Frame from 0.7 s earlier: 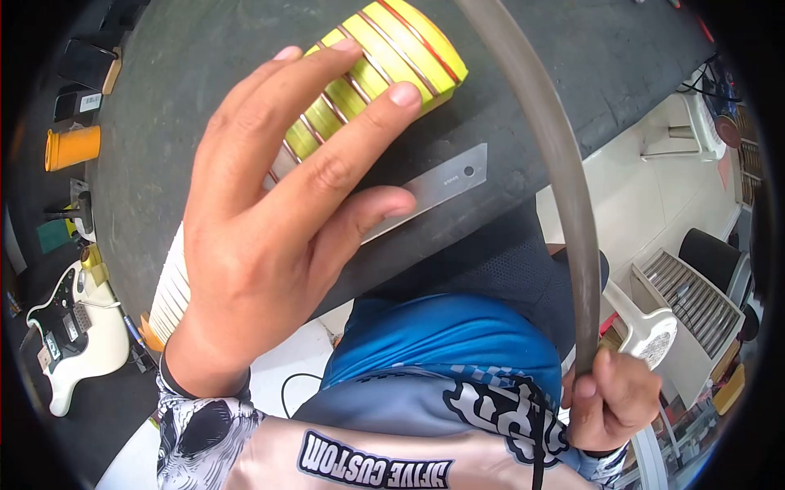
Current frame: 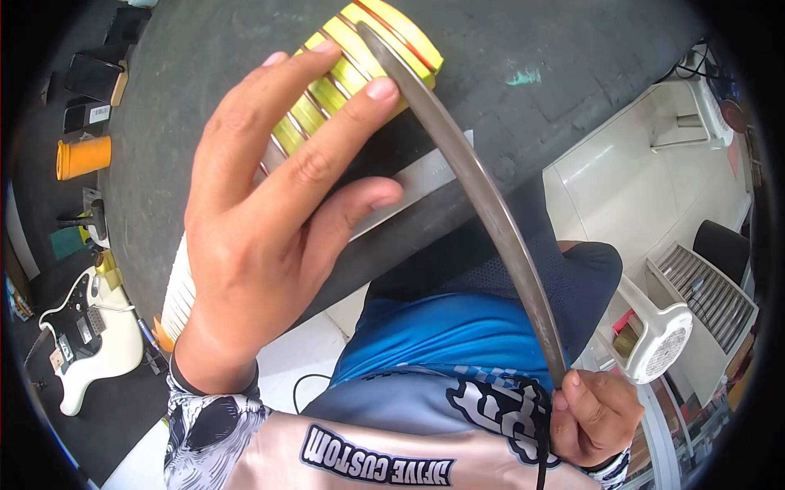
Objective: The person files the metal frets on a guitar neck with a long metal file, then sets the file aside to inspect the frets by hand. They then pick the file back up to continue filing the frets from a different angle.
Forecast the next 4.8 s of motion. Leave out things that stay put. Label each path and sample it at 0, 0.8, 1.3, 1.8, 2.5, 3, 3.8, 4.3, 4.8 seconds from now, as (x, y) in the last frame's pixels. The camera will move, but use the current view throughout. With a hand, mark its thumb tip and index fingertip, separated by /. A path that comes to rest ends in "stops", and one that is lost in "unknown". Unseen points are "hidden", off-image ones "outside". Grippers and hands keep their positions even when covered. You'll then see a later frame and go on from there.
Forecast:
long metal file: (488, 202) (558, 180) (584, 184) (622, 193) (475, 62) (612, 165) (578, 155) (493, 113) (601, 164)
left hand: (379, 192)/(379, 92) (331, 192)/(315, 93) (227, 285)/(173, 218) (243, 306)/(190, 231) (246, 317)/(189, 227) (246, 299)/(182, 221) (249, 310)/(189, 224) (243, 302)/(196, 229) (242, 299)/(178, 220)
right hand: (565, 394)/(566, 368) (598, 392)/(597, 356) (591, 409)/(594, 375) (565, 425)/(577, 392) (514, 308)/(525, 209) (547, 420)/(558, 385) (545, 403)/(560, 352) (521, 339)/(527, 260) (546, 407)/(561, 366)

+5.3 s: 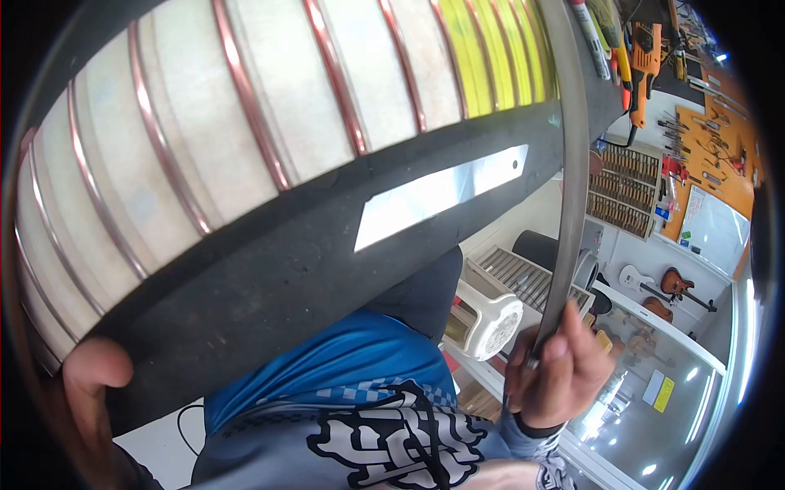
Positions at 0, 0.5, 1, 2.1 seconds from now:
long metal file: (575, 165) (566, 195) (474, 207) (479, 144)
right hand: (549, 344)/(565, 292) (543, 372)/(554, 337) (527, 355)/(526, 335) (556, 335)/(569, 292)

